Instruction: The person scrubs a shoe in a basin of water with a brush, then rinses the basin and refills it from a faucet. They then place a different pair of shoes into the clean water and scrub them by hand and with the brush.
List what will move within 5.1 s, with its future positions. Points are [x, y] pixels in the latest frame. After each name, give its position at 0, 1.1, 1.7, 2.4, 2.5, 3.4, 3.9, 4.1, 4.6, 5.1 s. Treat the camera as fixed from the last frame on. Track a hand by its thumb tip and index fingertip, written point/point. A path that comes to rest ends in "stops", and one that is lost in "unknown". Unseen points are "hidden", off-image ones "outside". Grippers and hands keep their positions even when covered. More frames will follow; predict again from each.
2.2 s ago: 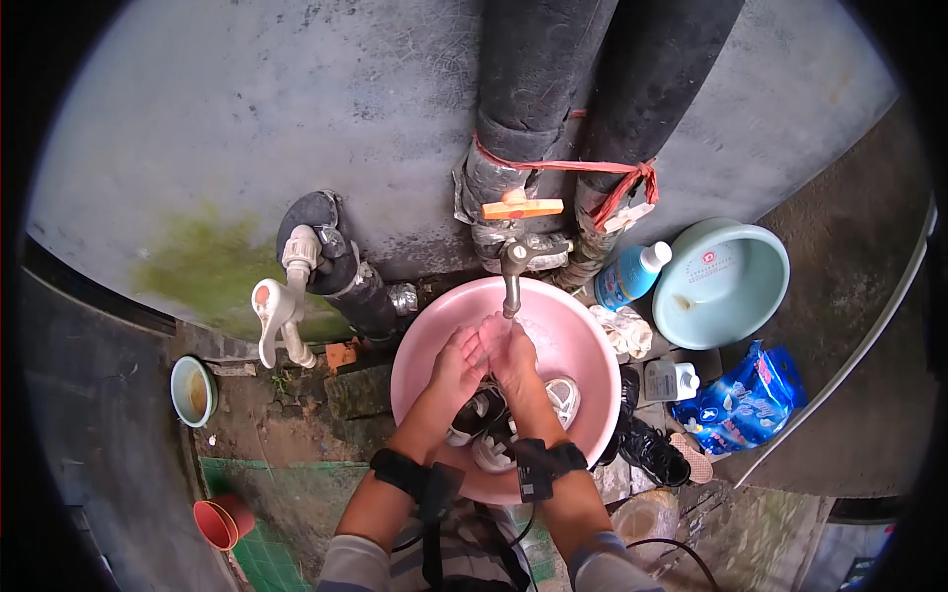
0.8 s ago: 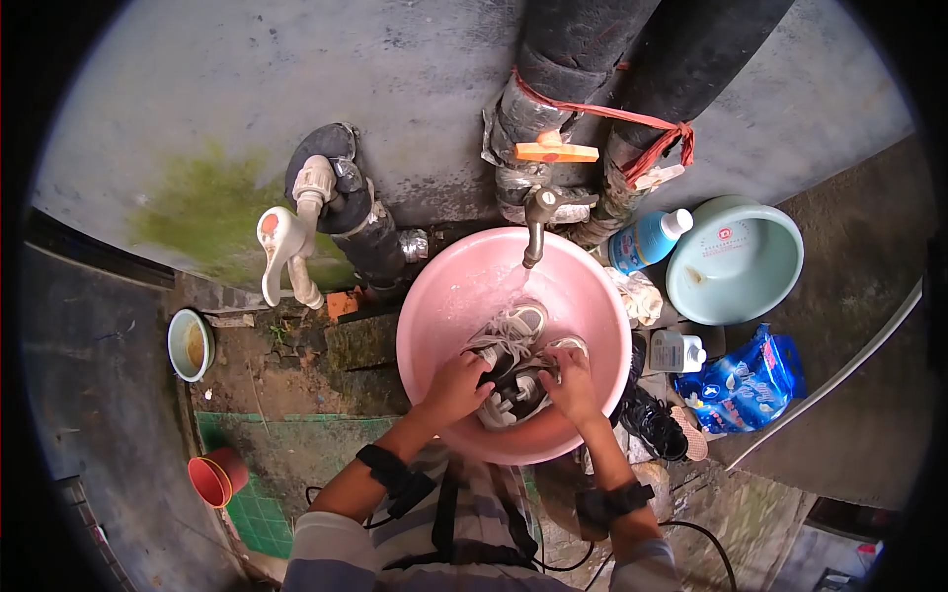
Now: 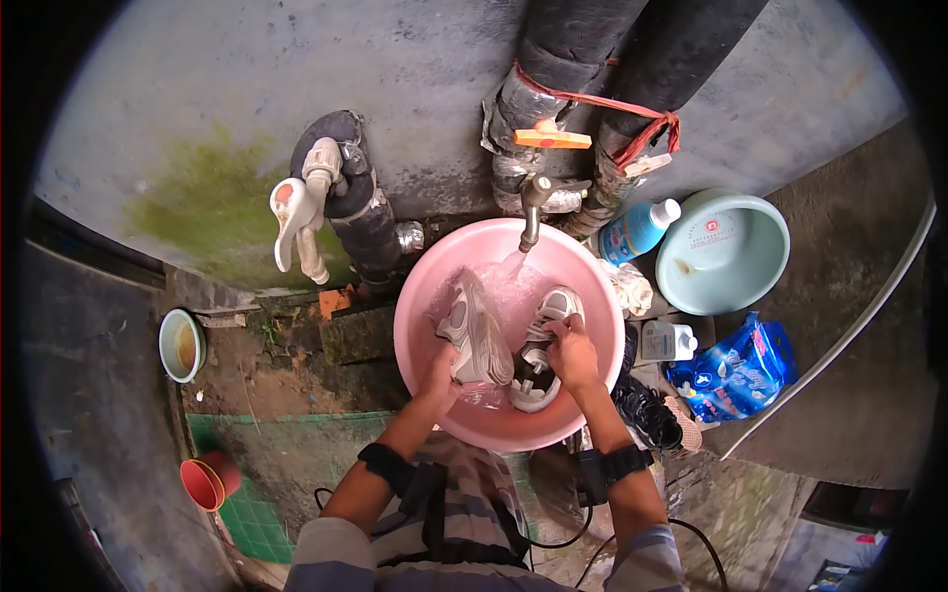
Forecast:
grey and white sneaker with tan sole: [476, 332] [456, 359] [450, 359] [445, 363] [444, 362] [439, 362] [436, 358] [437, 356] [433, 372] [427, 371]
grey and white sneaker with tan sole: [544, 349] [543, 313] [541, 322] [540, 315] [546, 310] [569, 313] [548, 314] [543, 313] [547, 317] [565, 311]
left hand: [459, 350]/[472, 341] [424, 378]/[447, 365] [423, 379]/[446, 366] [421, 379]/[441, 366] [422, 380]/[443, 367] [421, 379]/[447, 366] [419, 380]/[441, 367] [417, 382]/[437, 369] [422, 381]/[447, 370] [423, 380]/[448, 370]
right hand: [557, 348]/[547, 328] [570, 325]/[573, 305] [542, 363]/[531, 339] [540, 353]/[577, 304] [542, 348]/[581, 302] [558, 337]/[600, 315] [533, 345]/[574, 311] [528, 346]/[568, 313] [536, 345]/[582, 313] [554, 331]/[604, 308]

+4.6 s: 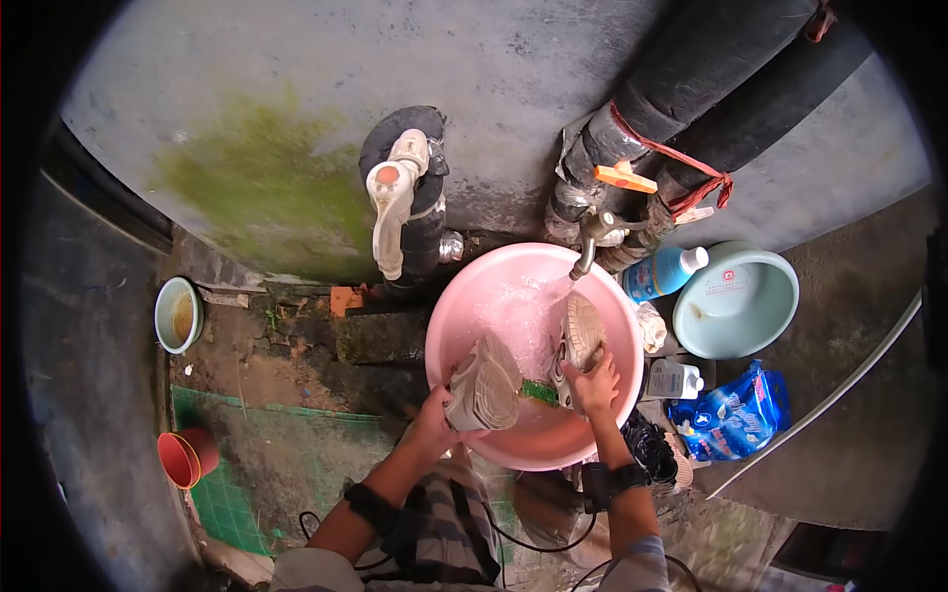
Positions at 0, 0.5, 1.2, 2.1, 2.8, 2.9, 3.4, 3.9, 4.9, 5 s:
grey and white sneaker with tan sole: [579, 343] [602, 340] [573, 344] stops
orange scrub brush with green bristles: [533, 389] [533, 389] [533, 389] [519, 404] [514, 396] [516, 394] [554, 397] [575, 399] [663, 337] [658, 333]
right hand: [561, 369]/[607, 344] [583, 358]/[629, 341] [559, 397]/[562, 358] [525, 416]/[523, 389] [515, 405]/[515, 386] [523, 410]/[521, 391] [582, 410]/[566, 392] [598, 416]/[590, 387] [667, 339]/[659, 334] [661, 333]/[656, 327]

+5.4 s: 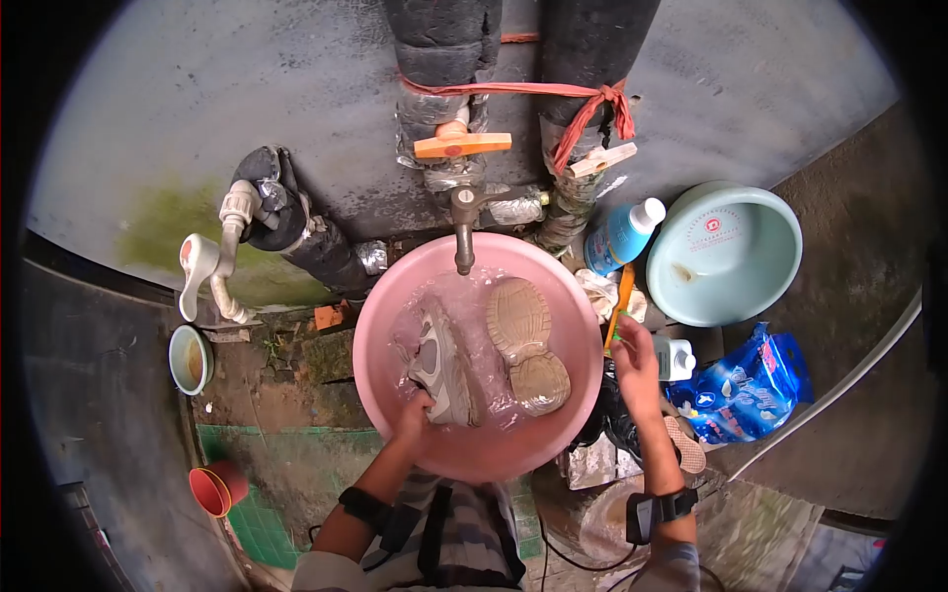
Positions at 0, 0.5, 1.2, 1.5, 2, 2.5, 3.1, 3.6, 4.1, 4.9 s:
grey and white sneaker with tan sole: [446, 363] [453, 373] [442, 374] [427, 375] [442, 391] [462, 391] [458, 390] [444, 397] [445, 372] [463, 402]
grey and white sneaker with tan sole: [526, 343] [526, 343] [526, 343] [526, 343] [526, 343] [526, 343] [526, 343] [526, 343] [526, 343] [482, 313]
left hand: [430, 398]/[441, 385] [444, 415]/[456, 401] [464, 439]/[469, 433] [417, 416]/[423, 397] [421, 404]/[441, 358] [438, 409]/[456, 357] [435, 417]/[447, 355] [414, 436]/[439, 362] [391, 413]/[398, 361] [429, 405]/[446, 380]
right hand: [613, 346]/[623, 319] [441, 395]/[473, 364] [456, 443]/[442, 417] [455, 421]/[479, 363] [463, 426]/[472, 379] [473, 419]/[496, 379] [463, 424]/[487, 370] [454, 441]/[484, 371] [456, 423]/[484, 361] [491, 357]/[492, 300]

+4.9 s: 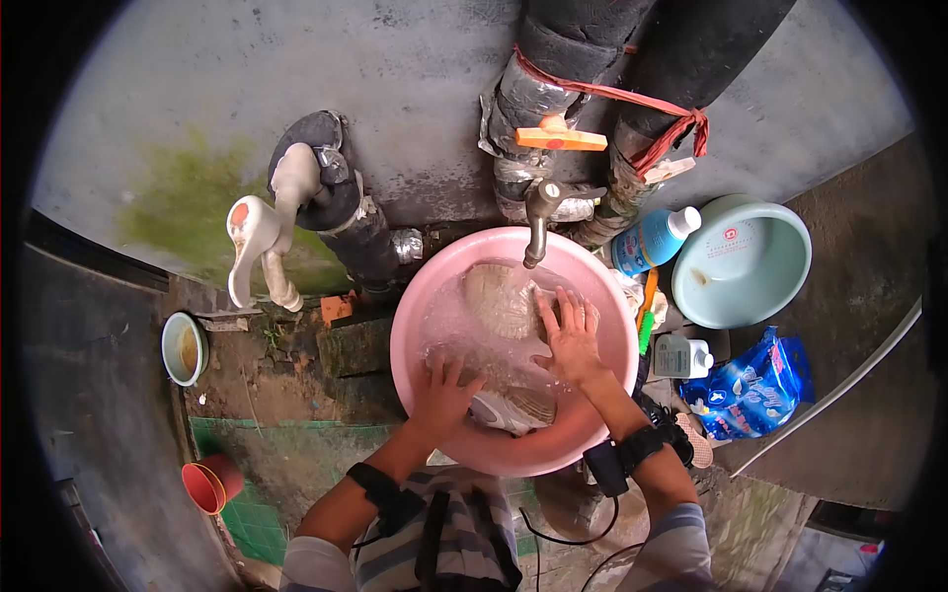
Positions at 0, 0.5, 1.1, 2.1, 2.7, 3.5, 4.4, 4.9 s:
grey and white sneaker with tan sole: [521, 308] [564, 325] stops
right hand: [534, 352]/[541, 295] [546, 363]/[593, 325] stops

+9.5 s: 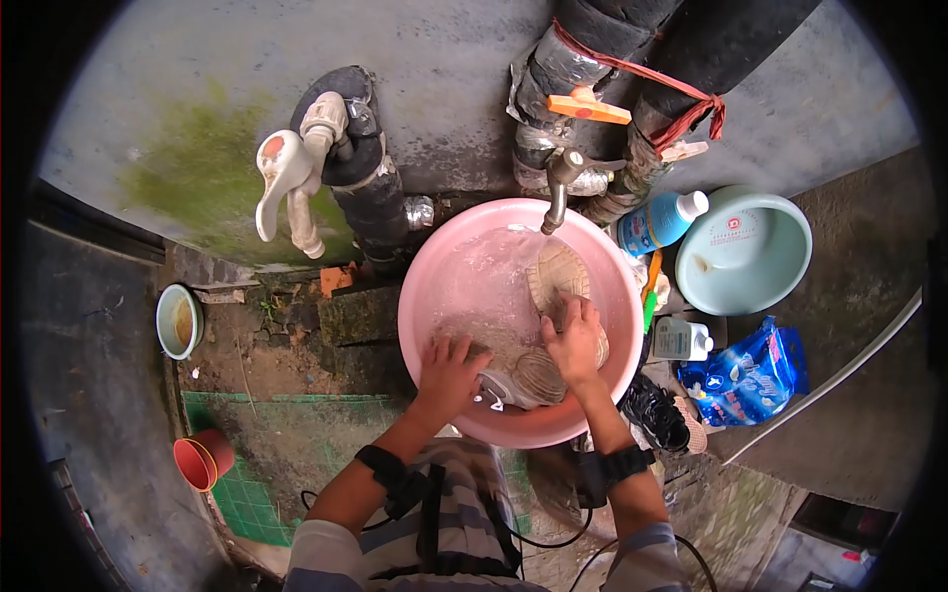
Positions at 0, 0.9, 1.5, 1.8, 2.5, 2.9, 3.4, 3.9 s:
left hand: [476, 381]/[489, 354] [475, 380]/[490, 353] [474, 381]/[489, 355] [474, 380]/[490, 354] [489, 326]/[487, 314] [489, 275]/[511, 278] [474, 278]/[483, 265] [515, 245]/[529, 251]
right hand: [543, 325]/[566, 295] [539, 333]/[534, 300] [540, 331]/[536, 301] [538, 330]/[536, 300] [518, 294]/[513, 300] [527, 292]/[504, 283] [530, 233]/[518, 227] [557, 291]/[542, 279]

